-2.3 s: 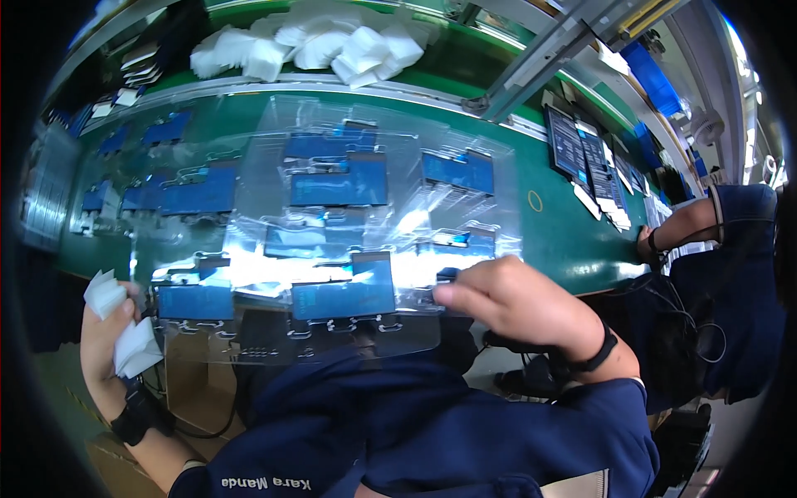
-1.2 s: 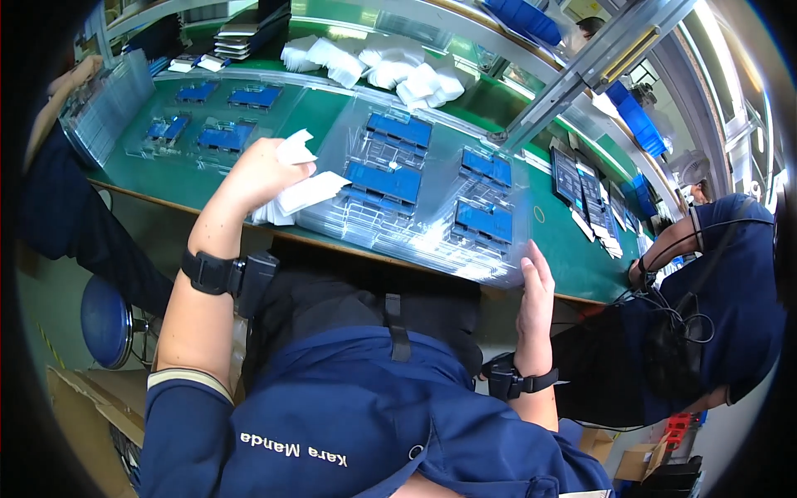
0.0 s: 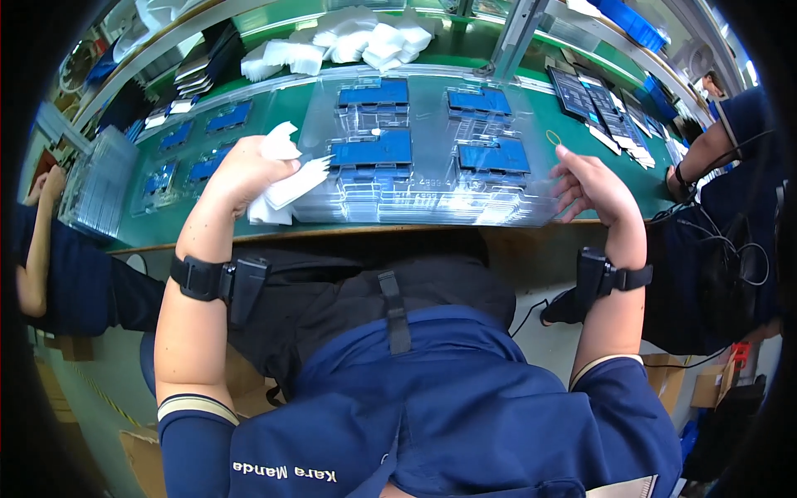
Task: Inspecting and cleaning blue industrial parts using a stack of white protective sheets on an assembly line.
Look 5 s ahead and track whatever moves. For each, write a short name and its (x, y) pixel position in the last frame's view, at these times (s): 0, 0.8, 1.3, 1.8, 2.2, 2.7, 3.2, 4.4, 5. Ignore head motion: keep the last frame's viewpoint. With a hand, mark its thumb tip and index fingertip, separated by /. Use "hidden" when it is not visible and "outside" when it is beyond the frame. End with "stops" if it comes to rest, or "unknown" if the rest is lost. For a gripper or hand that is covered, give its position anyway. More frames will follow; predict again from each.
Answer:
stack of white protective sheets: (284, 177) (278, 206) (348, 65) (334, 73) (296, 67) (338, 125) (326, 106) (300, 72) (292, 87)
clear plastic tray: (430, 128) (425, 146) stops
blue L-shaped part: (375, 95) (371, 109) (384, 105) (384, 105) (384, 105) (377, 109) (378, 95) (361, 72) (367, 97)
blue L-shaped part: (374, 151) (373, 177) (372, 170) stops
blue L-shaped part: (496, 157) (494, 177) (481, 166) stops
blue L-shaped part: (481, 101) (478, 114) (468, 120) stops
white L-shaped protective sheet: hidden hidden hidden (371, 83) (394, 60) (378, 73) (370, 91) (370, 115) (370, 115)
left hand: (297, 166)/(297, 154) (292, 190)/(293, 181) (372, 42)/(364, 49) (350, 47)/(343, 55) (313, 47)/(306, 47) (329, 131)/(343, 104) (332, 111)/(341, 100) (328, 70)/(319, 61) (315, 85)/(313, 80)
right hand: (559, 146)/(555, 175) (534, 156)/(541, 174) (448, 52)/(447, 55) (388, 70)/(385, 79) (421, 49)/(418, 55) (410, 65)/(410, 68) (403, 77)/(405, 81) (402, 80)/(392, 64) (403, 70)/(397, 65)

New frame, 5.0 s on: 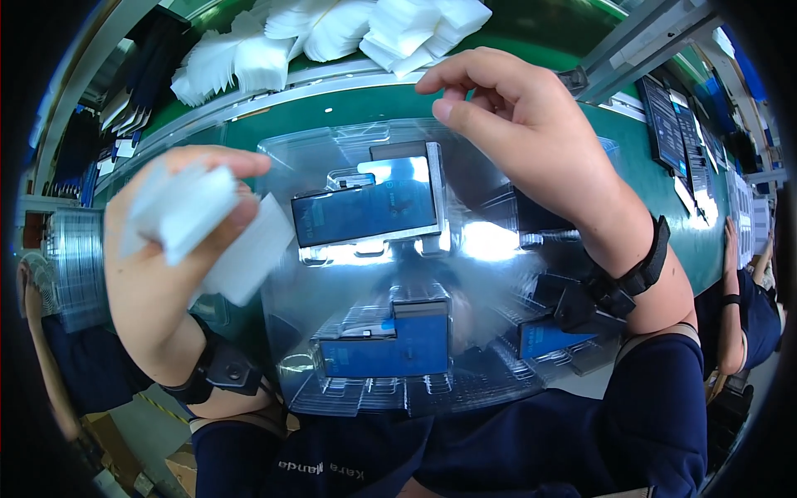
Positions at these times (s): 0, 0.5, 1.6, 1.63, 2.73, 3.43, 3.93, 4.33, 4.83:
stack of white protective sheets: (212, 230) (239, 213) (319, 306) (318, 304) (264, 314) (345, 382) (327, 402) (298, 410) (245, 374)
blue L-shaped part: (374, 208) (380, 209) (379, 213) (378, 211) (384, 227) stops
blue L-shaped part: (394, 350) (394, 350) (394, 350) (394, 350) (394, 350) (402, 350) (406, 361) (405, 377) (381, 351)
white L-shaped protective sheet: hidden hidden hidden hidden (347, 268) (365, 263) (383, 284) (443, 345) (411, 360)
left hand: (255, 209)/(251, 180) (275, 187)/(264, 159) (327, 312)/(321, 272) (330, 309)/(320, 262) (241, 266)/(260, 226) (339, 388)/(349, 333) (334, 396)/(343, 369) (330, 401)/(326, 379) (303, 352)/(281, 329)
right hand: (445, 110)/(432, 90) (418, 184)/(394, 141) (471, 209)/(423, 196) (469, 209)/(422, 198) (414, 269)/(401, 254) (444, 225)/(430, 219) (444, 231)/(440, 216) (448, 287)/(428, 280) (449, 284)/(430, 272)

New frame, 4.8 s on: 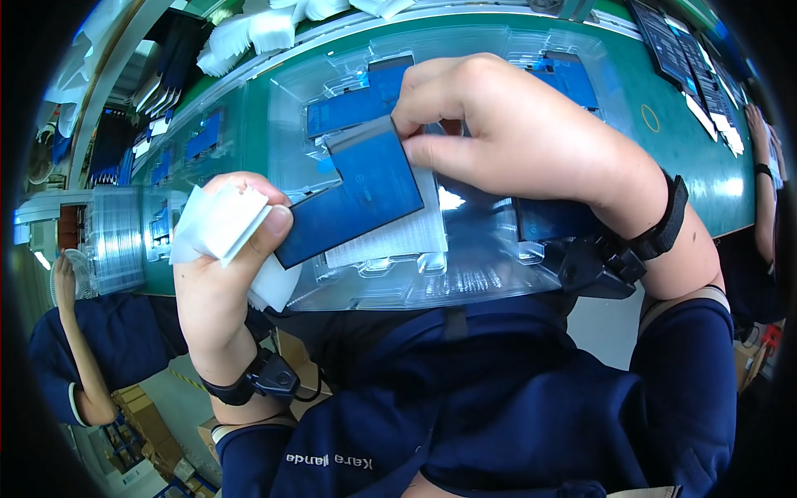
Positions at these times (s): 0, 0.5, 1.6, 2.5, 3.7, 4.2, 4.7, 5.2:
stack of white protective sheets: (237, 237) (210, 229) (181, 249) hidden (241, 283) (341, 358) (319, 223) (364, 177)
blue L-shaped part: (355, 199) (327, 189) (289, 201) hidden (388, 245) (389, 225) (407, 236) (437, 253)
white L-shaped protective sheet: (398, 234) (385, 236) (370, 241) (361, 241) hidden hidden hidden hidden
white L-shaped protective sheet: hidden hidden hidden hidden hidden hidden (402, 222) (502, 100)
left hand: (291, 217)/(274, 196) (257, 205)/(241, 189) (216, 225)/(204, 201) unknown
right hand: (426, 147)/(410, 142) (432, 159)/(415, 156) (437, 232)/(402, 211) (430, 258)/(414, 243) (449, 99)/(418, 87) (428, 97)/(410, 96) (434, 264)/(402, 180) (546, 101)/(531, 99)

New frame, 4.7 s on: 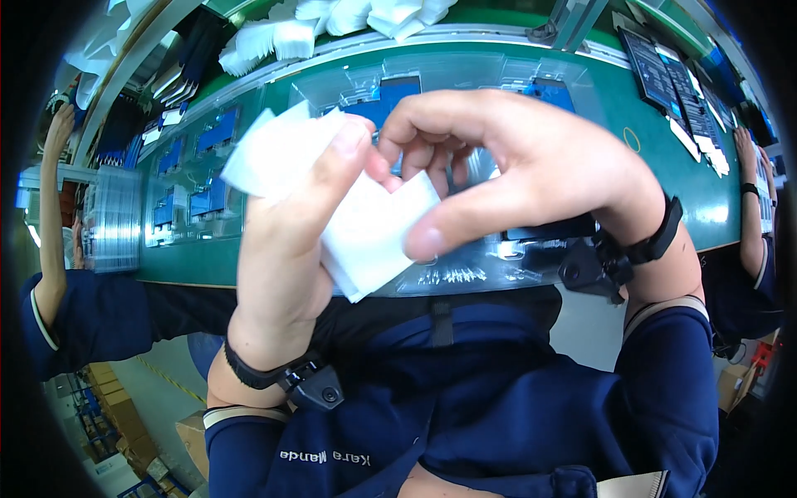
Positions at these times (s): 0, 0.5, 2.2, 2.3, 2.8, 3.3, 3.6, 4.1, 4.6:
stack of white protective sheets: (336, 199) (376, 167) (474, 231) (469, 230) (418, 211) (451, 210) (506, 248) (493, 285) (480, 266)
blue L-shaped part: (399, 210) (415, 192) stops
blue L-shaped part: (550, 227) (550, 227) (570, 187) (568, 176) (523, 149) (550, 182) (568, 211) (559, 217) (559, 216)
white L-shaped protective sheet: (405, 205) (492, 115) (578, 222) (574, 219) stops
left hand: (344, 137)/(373, 146) (392, 99)/(400, 106) (495, 202)/(499, 172) (487, 192)/(489, 161) (435, 164)/(427, 127) (476, 179)/(477, 142) (514, 221)/(524, 199) (486, 265)/(513, 223) (486, 237)/(509, 209)
right hand: (428, 243)/(405, 176) (529, 118)/(517, 117) (586, 187)/(577, 163) (584, 189)/(576, 166) (574, 194)/(565, 177) (601, 169)/(596, 121) (607, 166)/(603, 129) (591, 233)/(580, 201) (584, 213)/(579, 182)

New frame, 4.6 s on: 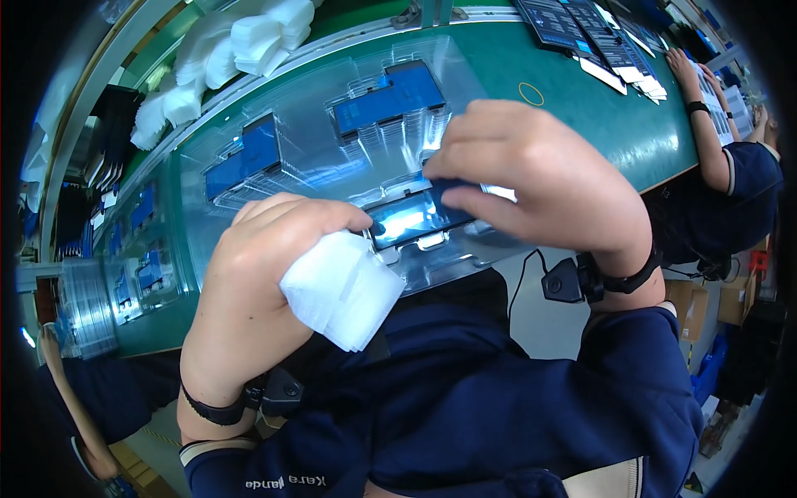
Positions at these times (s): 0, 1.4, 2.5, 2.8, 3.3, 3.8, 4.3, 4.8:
stack of white protective sheets: (342, 289) (363, 289) (338, 355) (298, 328) (305, 321) (367, 336) (416, 312) (376, 317)
blue L-shaped part: (423, 212) (428, 180) (427, 206) (417, 217) (415, 216) (435, 157) (458, 126) (448, 136)
white L-shaped protective sheet: (443, 207) (443, 207) hidden hidden hidden (420, 211) (438, 204) (434, 204)
left hand: (345, 258)/(358, 223) (361, 281)/(369, 249) (339, 353)/(362, 316) (332, 334)/(349, 310) (336, 304)/(340, 275) (368, 335)/(373, 303) (387, 311)/(397, 278) (381, 314)/(380, 279)
right hand: (464, 196)/(442, 166) (452, 204)/(450, 161) (444, 221)/(447, 186) (452, 219)/(458, 199) (447, 228)/(456, 204) (462, 192)/(449, 148) (476, 150)/(461, 120) (474, 167)/(455, 125)

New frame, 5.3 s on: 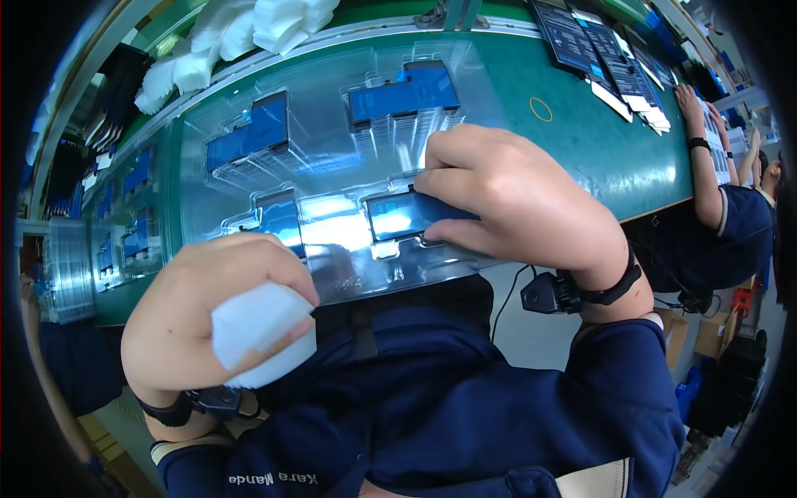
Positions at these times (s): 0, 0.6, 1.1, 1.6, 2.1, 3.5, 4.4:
stack of white protective sheets: (264, 334) (296, 119) (307, 56) (293, 41) (359, 111) (273, 63) (266, 73)
blue L-shaped part: (406, 96) (406, 96) (406, 96) (406, 96) (418, 92) (386, 39) (366, 29)
white L-shaped protective sheet: hidden (357, 114) (358, 57) (391, 39) (409, 37) (413, 101) (405, 92)
left hand: (298, 330)/(303, 307) (310, 32)/(323, 55) outside/(329, 11) outside/(310, 1) (358, 124)/(365, 100) (328, 61)/(319, 51) (309, 42)/(303, 40)
right hand: (442, 224)/(450, 198) (386, 84)/(390, 83) (418, 12)/(415, 26) (434, 17)/(428, 24) (443, 19)/(442, 20) (434, 60)/(436, 52) (421, 53)/(432, 56)

